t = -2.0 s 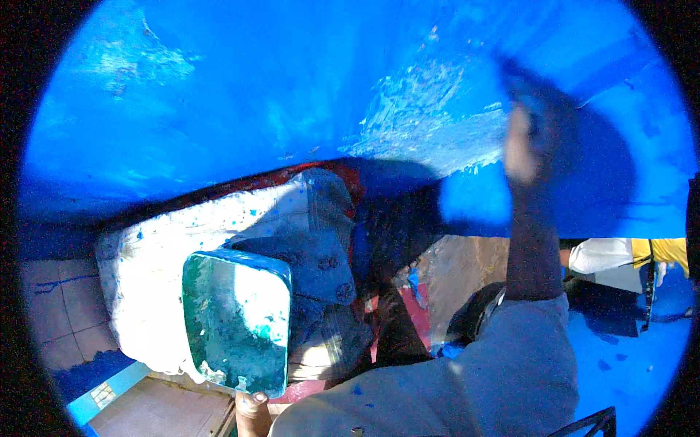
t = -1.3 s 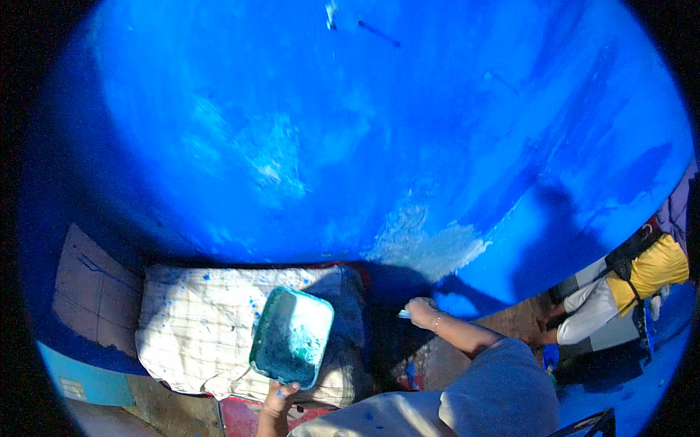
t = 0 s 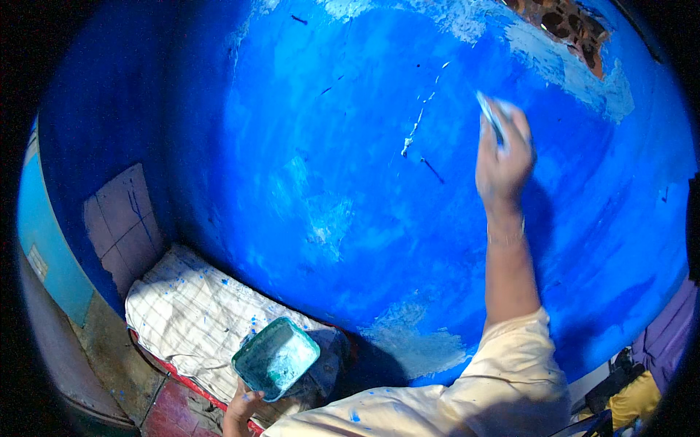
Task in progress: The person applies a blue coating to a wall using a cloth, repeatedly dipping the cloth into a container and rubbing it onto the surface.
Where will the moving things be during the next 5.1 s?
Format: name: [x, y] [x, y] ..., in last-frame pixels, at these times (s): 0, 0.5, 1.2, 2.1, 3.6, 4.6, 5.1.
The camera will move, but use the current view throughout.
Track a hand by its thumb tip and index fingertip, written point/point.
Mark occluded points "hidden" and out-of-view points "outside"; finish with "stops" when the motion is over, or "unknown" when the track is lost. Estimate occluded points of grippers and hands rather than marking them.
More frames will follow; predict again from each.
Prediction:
flat rectangular putty scraper: [490, 117] [361, 192] [369, 204] [353, 219] [364, 166] [298, 92] [305, 111]
right hand: [482, 124]/[479, 100] [362, 211]/[363, 189] [371, 215]/[373, 194] [368, 225]/[361, 212] [382, 173]/[366, 157] [301, 103]/[307, 98] [308, 123]/[311, 118]

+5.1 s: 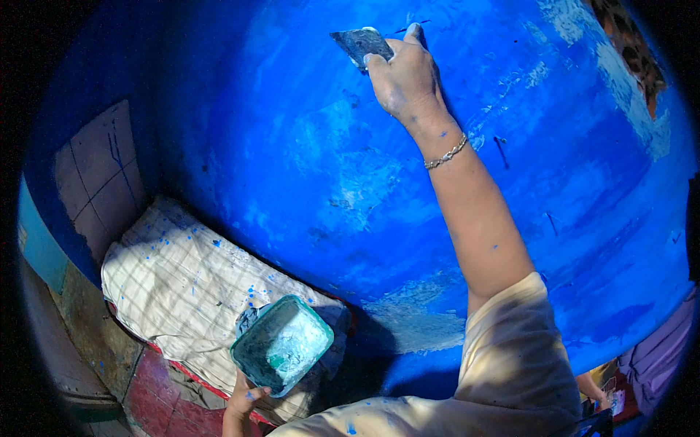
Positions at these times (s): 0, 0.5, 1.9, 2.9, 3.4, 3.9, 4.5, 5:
flat rectangular putty scraper: [363, 47] [411, 16] [305, 317] [297, 345] [300, 331] [303, 314] [301, 335] [307, 333]
right hand: [367, 61]/[366, 58] [416, 33]/[409, 12] [309, 323]/[305, 318] [305, 342]/[292, 328] [309, 336]/[293, 320] [307, 328]/[292, 311] [306, 336]/[295, 322] [309, 336]/[298, 327]

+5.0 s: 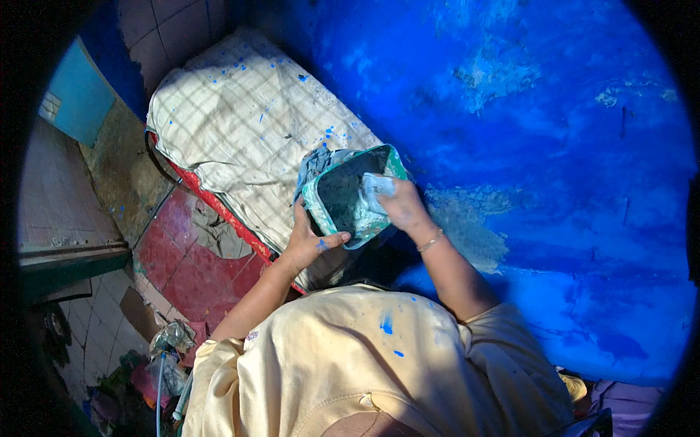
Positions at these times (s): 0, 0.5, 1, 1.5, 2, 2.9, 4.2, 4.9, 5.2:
flat rectangular putty scraper: [377, 192] [462, 145] hidden outside hidden hidden hidden hidden [591, 28]
left hand: [347, 236]/[313, 190] [342, 238]/[311, 194] [340, 243]/[308, 196] [340, 243]/[309, 195] [340, 242]/[309, 195] [339, 242]/[309, 197] [339, 244]/[313, 194] [321, 237]/[300, 190] [322, 241]/[302, 190]
right hand: [379, 195]/[370, 182] [483, 153]/[471, 128] unknown

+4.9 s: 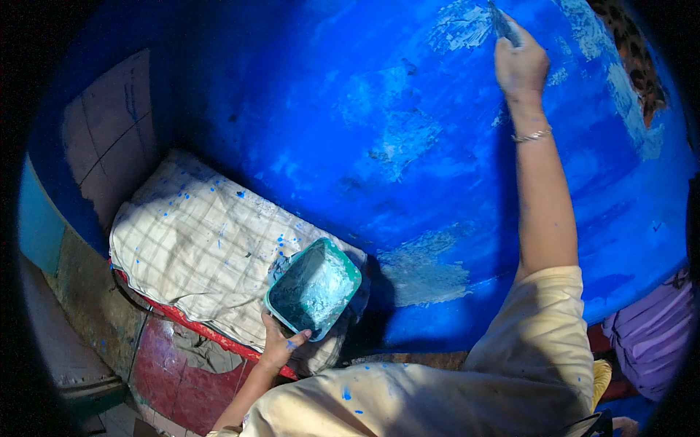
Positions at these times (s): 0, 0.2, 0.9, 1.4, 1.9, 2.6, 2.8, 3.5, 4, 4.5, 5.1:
green plastic tub: [313, 288] [316, 290] [314, 290] [312, 287] [271, 257] [236, 240] [227, 240] [214, 248] stops
flat rectangular putty scraper: [503, 24] [475, 60] [404, 95] [407, 85] [454, 193] [278, 216] [246, 209] [219, 255] [222, 250] [226, 231] [219, 233]
left hand: [311, 333]/[276, 299] [313, 335]/[277, 298] [312, 334]/[277, 300] [302, 329]/[273, 298] [262, 312]/[245, 288] [236, 286]/[204, 264] [232, 284]/[200, 266] [238, 297]/[185, 274] [236, 297]/[188, 273] stops
right hand: [499, 42]/[500, 20] [470, 72]/[463, 48] [404, 105]/[390, 87] [408, 92]/[397, 73] [458, 202]/[451, 184] [286, 218]/[277, 208] [249, 210]/[247, 209] [227, 261]/[224, 257] [230, 260]/[217, 247] [233, 247]/[221, 238] [226, 243]/[218, 236]

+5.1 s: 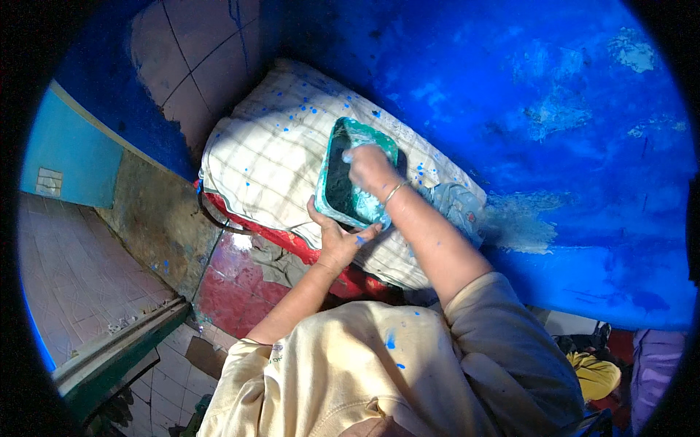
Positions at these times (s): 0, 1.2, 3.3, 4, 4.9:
flat rectangular putty scraper: [350, 155] [352, 157] [448, 181] [493, 176] [512, 157]
left hand: [379, 226]/[318, 194] [367, 219]/[312, 190] unknown
right hand: [359, 166]/[347, 158] [358, 166]/[346, 159] [461, 190]/[444, 167] [508, 186]/[494, 162] [526, 165]/[513, 139]

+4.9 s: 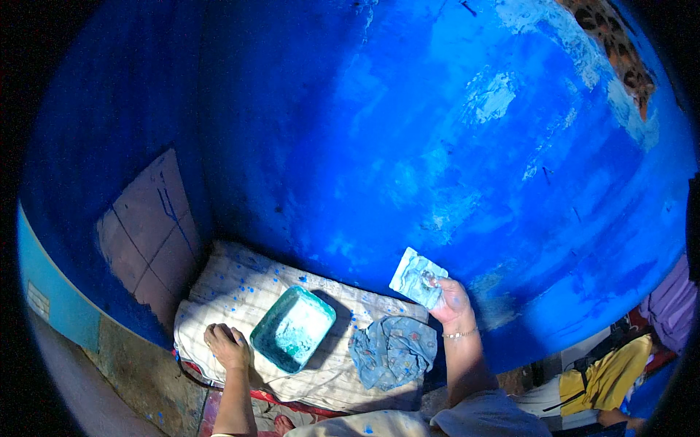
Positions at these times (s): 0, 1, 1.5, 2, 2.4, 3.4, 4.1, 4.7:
flat rectangular putty scraper: [419, 279] [472, 144] [458, 165] [446, 164] [417, 143] [397, 102] [402, 106] [401, 73]
right hand: [432, 280]/[416, 262] [477, 145]/[497, 106] [465, 160]/[482, 107] [453, 163]/[466, 116] [423, 135]/[438, 89] [400, 96]/[399, 68] [418, 111]/[393, 95] [403, 80]/[390, 71]

